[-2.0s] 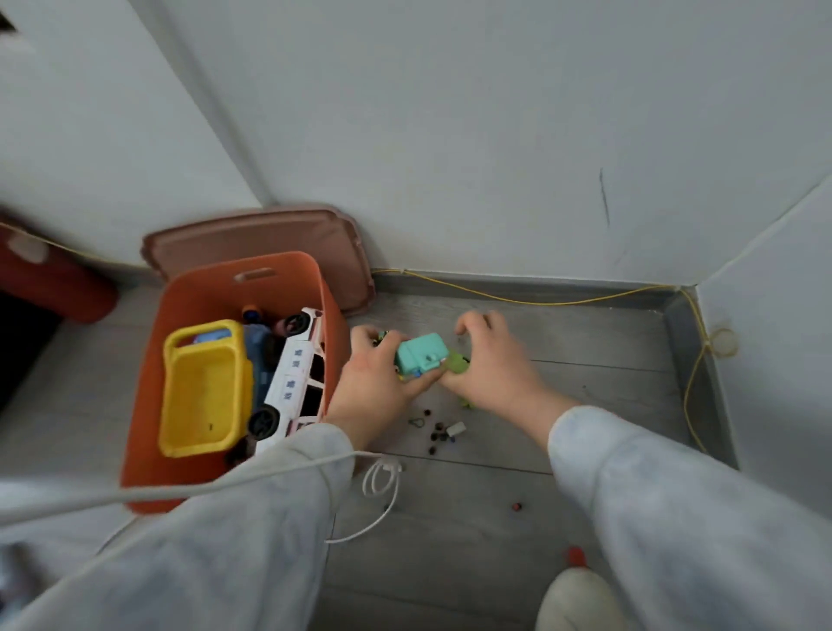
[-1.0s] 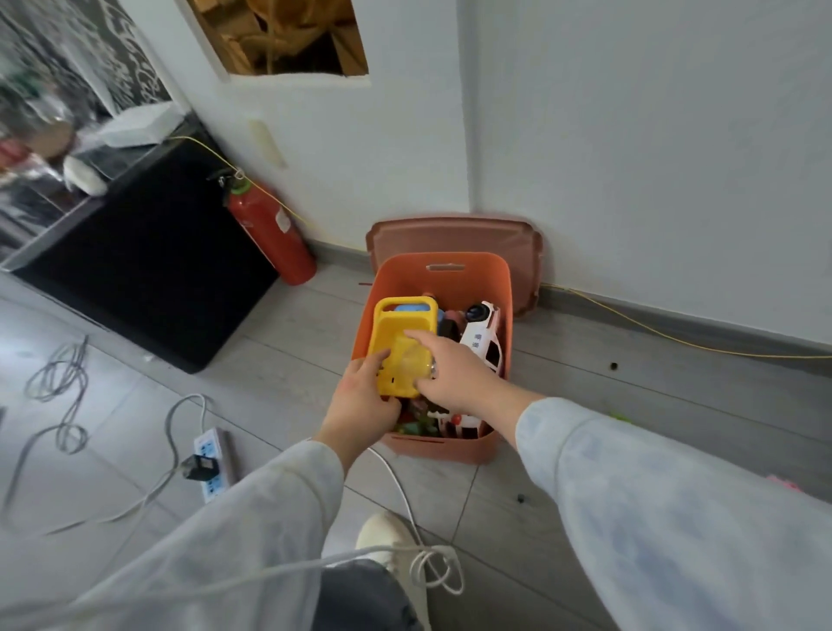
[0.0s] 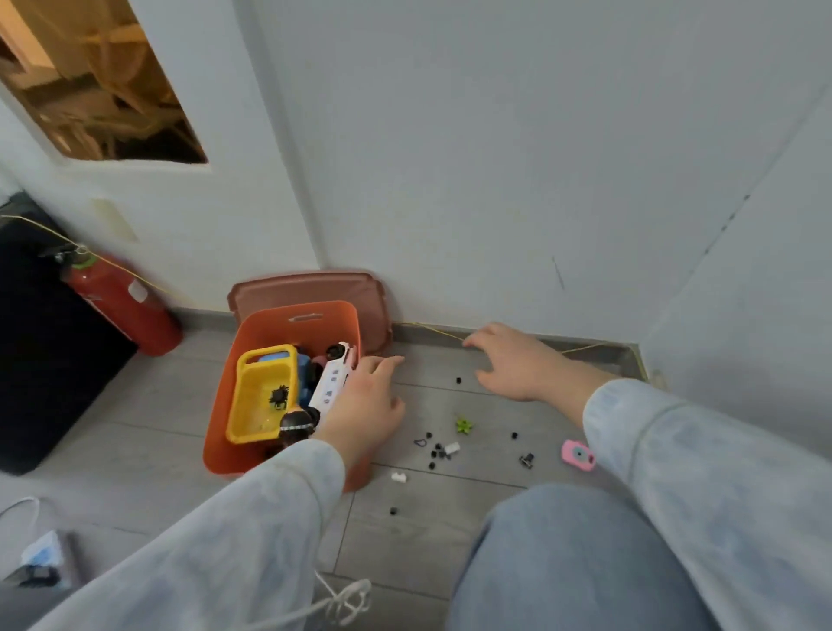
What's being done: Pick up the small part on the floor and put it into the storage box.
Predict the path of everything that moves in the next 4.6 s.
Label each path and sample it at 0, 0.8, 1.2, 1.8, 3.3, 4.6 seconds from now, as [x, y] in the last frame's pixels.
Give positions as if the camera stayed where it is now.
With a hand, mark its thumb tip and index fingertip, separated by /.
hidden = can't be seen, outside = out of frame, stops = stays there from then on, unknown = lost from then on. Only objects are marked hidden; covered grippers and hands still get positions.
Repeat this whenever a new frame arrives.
small white brick: [452, 449] [452, 449] [452, 449] hidden [439, 411] hidden
small black and grey toy part: [526, 461] [526, 461] [526, 461] hidden [494, 402] hidden
left hand: [394, 398]/[397, 357] [412, 494]/[405, 485] [444, 481]/[440, 443] [481, 471]/[473, 427] [438, 418]/[442, 410] [300, 419]/[296, 385]
right hand: [478, 372]/[465, 341] [500, 514]/[497, 506] [519, 520]/[522, 473] [516, 474]/[517, 435] [493, 404]/[489, 400] [346, 374]/[345, 377]

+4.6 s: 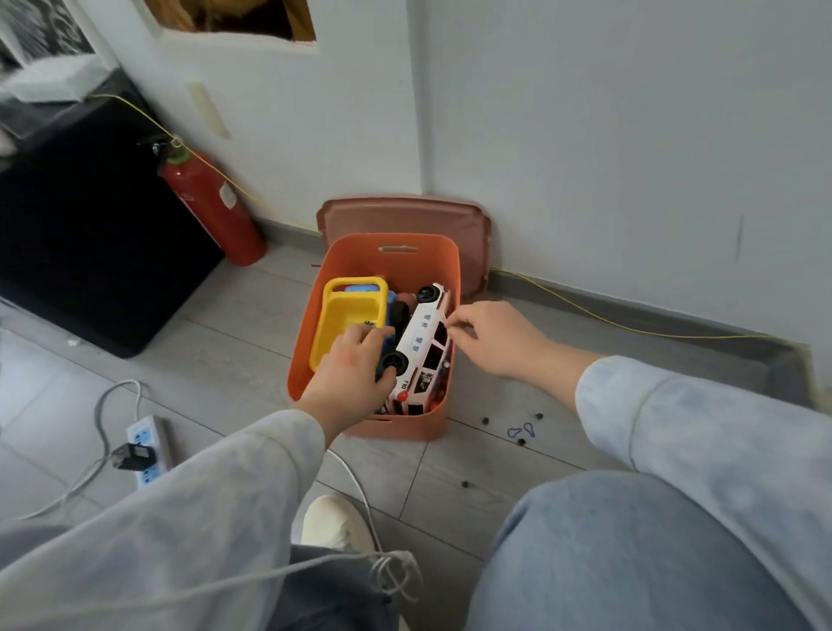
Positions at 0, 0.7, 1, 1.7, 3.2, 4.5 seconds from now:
pink toy camera: [705, 457] [705, 457] [722, 464] [559, 428] [561, 413] [563, 379]
tiny black block: [538, 416] [538, 416] [538, 416] [538, 416] [552, 398] hidden
left hand: [391, 366]/[389, 327] [532, 428]/[545, 392] [500, 473]/[510, 435] [508, 434]/[512, 426] [507, 447]/[515, 444] [507, 409]/[515, 407]
right hand: [451, 325]/[446, 328] [613, 422]/[628, 386] [651, 463]/[665, 426] [554, 438]/[556, 417] [564, 407]/[556, 404] [568, 381]/[555, 374]

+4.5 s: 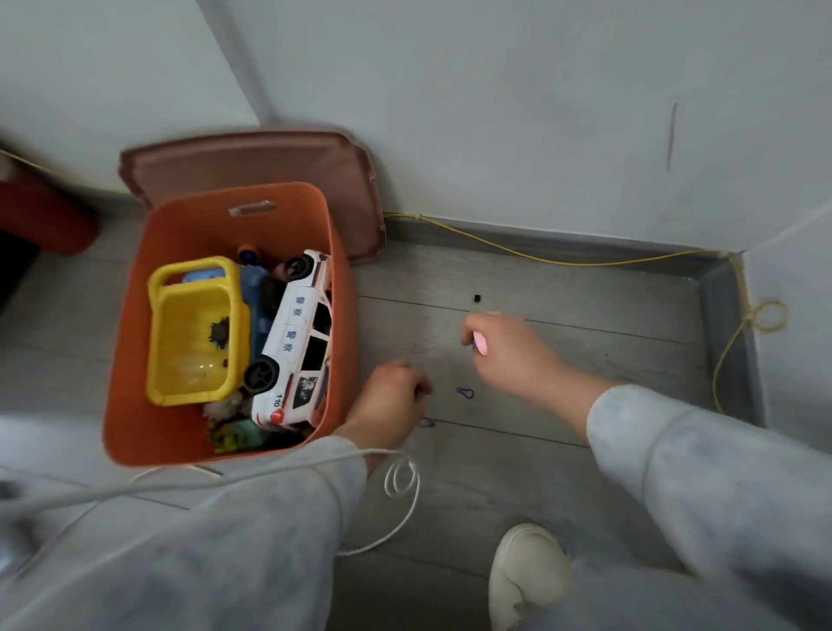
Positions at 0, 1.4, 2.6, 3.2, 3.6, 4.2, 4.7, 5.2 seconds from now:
pink toy camera: [480, 342] hidden [220, 429] stops
tiny black block: [477, 298] [477, 298] [477, 298] [445, 293] [419, 289] hidden hidden hidden
small blue loop: [426, 422] [426, 422] hidden [443, 369] hidden hidden hidden hidden
small blue loop: [465, 392] [465, 392] hidden [465, 327] hidden hidden hidden hidden
left hand: [415, 396]/[425, 390] [257, 363]/[269, 321] [429, 422]/[436, 418] [433, 363]/[439, 355] [396, 314]/[403, 299] [201, 413]/[215, 377] [284, 435]/[304, 389] [529, 467]/[544, 427]
right hand: [482, 350]/[465, 344] [286, 335]/[287, 311] [462, 375]/[458, 376] [478, 329]/[470, 327] [408, 299]/[403, 297] [298, 368]/[270, 358] [437, 359]/[418, 363] [667, 494]/[671, 452]

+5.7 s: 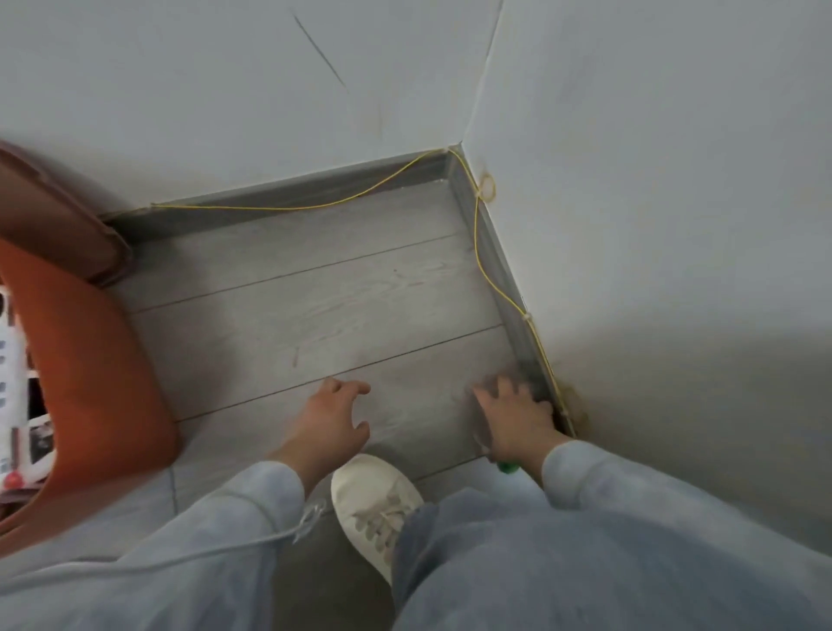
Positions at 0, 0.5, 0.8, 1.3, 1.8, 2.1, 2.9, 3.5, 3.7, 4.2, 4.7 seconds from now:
orange toy barrel with black stripe: hidden [399, 392] [367, 402] [355, 398] [279, 326] [147, 319] outside outside outside stops
small dark green toy: [508, 464] [508, 464] [508, 464] [449, 401] [356, 303] [73, 269] hidden hidden hidden hidden hidden
left hand: [366, 423]/[367, 386] [414, 424]/[383, 347] [390, 424]/[361, 366] [376, 423]/[349, 361] [286, 369]/[243, 288] [100, 379]/[21, 290] outside outside outside [254, 371]/[201, 202] [230, 356]/[147, 165]
right hand: [489, 450]/[479, 385] [386, 364]/[390, 356] [446, 406]/[458, 381] [480, 433]/[473, 420] [359, 310]/[355, 298] [133, 268]/[124, 260] outside outside outside [350, 372]/[353, 237] [426, 345]/[425, 198]

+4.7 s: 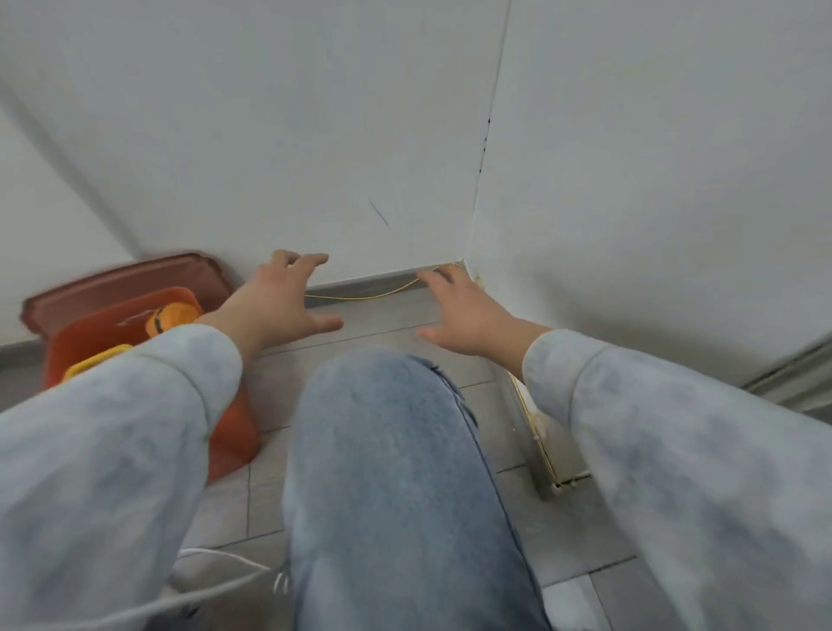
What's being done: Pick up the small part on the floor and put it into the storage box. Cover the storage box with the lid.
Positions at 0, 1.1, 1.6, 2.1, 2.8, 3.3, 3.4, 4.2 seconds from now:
orange storage box: [143, 377] [143, 377] [132, 388] [195, 383] [215, 388] [224, 388] [230, 385] [238, 391]
pink box lid: [130, 289] [130, 289] [130, 289] [130, 289] [130, 289] [130, 289] [130, 289] [138, 318]
left hand: [342, 322]/[322, 256] [78, 401]/[53, 352] [117, 391]/[75, 365] [129, 357]/[93, 361] [133, 364]/[90, 368] [169, 380]/[108, 354] [165, 384]/[107, 368] [121, 368]/[98, 343]
right hand: [420, 331]/[422, 272] [174, 368]/[166, 333] [207, 349]/[182, 324] [229, 333]/[226, 292] [205, 356]/[191, 318] [236, 345]/[251, 304] [237, 341]/[245, 300] [194, 287]/[193, 259]

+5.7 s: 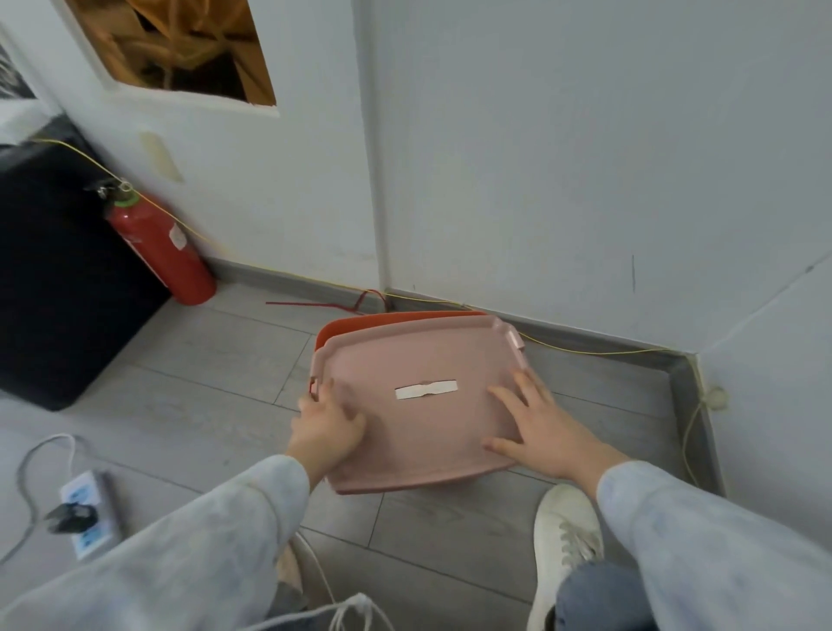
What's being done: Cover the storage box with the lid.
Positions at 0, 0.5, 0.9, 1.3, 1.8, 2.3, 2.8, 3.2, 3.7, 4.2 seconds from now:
orange storage box: [419, 403] [419, 403] [419, 403] [414, 402] [438, 401] [487, 390] [561, 382] [589, 419] [625, 458] [668, 424]
pink box lid: [422, 401] [415, 380] [416, 379] [415, 379] [436, 381] [494, 367] [570, 354] [603, 394] [658, 435] [705, 400]
left hand: [361, 410]/[324, 377] [360, 403]/[332, 370] [374, 408]/[335, 371] [355, 394]/[310, 360] [395, 412]/[328, 356] [445, 397]/[391, 331] [512, 374]/[476, 301] [529, 381]/[503, 328] [633, 487]/[575, 402] [655, 444]/[620, 355]
right hand: [483, 438]/[493, 384] [458, 424]/[471, 373] [452, 431]/[465, 362] [461, 390]/[482, 349] [504, 418]/[498, 351] [512, 370]/[509, 323] [569, 331]/[586, 299] [626, 372]/[650, 349] [674, 458]/[690, 424] [691, 429]/[715, 409]

